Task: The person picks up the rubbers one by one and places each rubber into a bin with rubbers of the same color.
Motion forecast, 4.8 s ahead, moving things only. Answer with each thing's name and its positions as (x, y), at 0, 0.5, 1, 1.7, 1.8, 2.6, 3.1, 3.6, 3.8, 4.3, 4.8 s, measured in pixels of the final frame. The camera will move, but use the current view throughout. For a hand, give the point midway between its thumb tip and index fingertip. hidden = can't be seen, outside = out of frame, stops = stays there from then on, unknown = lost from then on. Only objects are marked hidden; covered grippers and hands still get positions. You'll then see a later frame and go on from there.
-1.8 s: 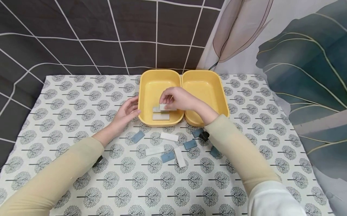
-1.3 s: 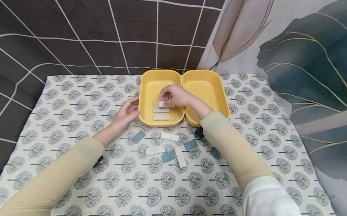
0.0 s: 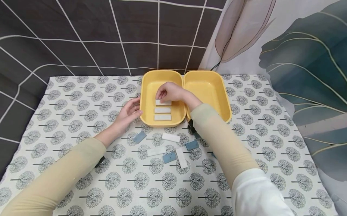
right hand: (161, 100) (160, 100) (160, 101) (160, 101) (160, 101) (162, 99) (166, 114) (174, 133) (176, 140) (181, 151) (181, 156)

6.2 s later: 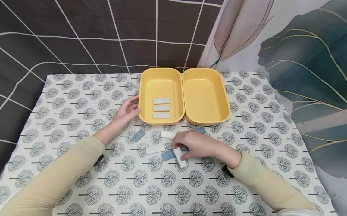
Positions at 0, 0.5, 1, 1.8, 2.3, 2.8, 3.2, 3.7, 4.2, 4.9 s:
white rectangular rubber: (180, 157) (179, 159) (177, 151) (177, 126) (175, 110) (171, 99) (169, 94) (169, 92) (166, 93) (163, 93)
right hand: (179, 156) (178, 157) (176, 151) (175, 125) (171, 108) (166, 96) (165, 91) (165, 89) (162, 89) (159, 91)

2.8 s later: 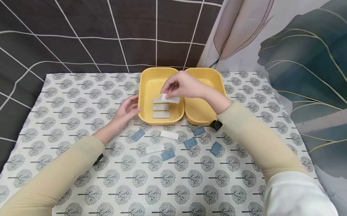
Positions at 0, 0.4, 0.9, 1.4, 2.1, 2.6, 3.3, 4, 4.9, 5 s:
white rectangular rubber: (171, 99) (168, 94) (168, 91) (166, 92) (163, 93) stops
right hand: (166, 96) (164, 91) (164, 89) (162, 89) (158, 90) stops

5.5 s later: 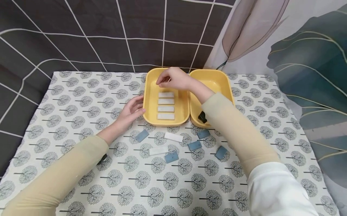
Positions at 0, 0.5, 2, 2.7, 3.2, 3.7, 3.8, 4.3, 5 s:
right hand: (161, 84) (165, 94) (181, 140) (181, 139) (180, 138) (179, 138) (179, 139) (179, 140) (175, 139)

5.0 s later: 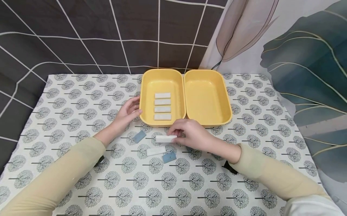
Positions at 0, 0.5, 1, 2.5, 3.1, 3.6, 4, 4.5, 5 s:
white rectangular rubber: (166, 139) (168, 125) (170, 109) (165, 85) (164, 86) (162, 88) stops
right hand: (172, 139) (175, 125) (178, 107) (171, 83) (169, 84) (168, 84) stops

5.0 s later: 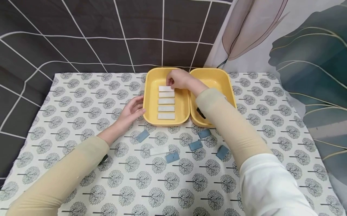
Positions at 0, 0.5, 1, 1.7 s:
right hand: (173, 86) (172, 85) (171, 84) (171, 76)

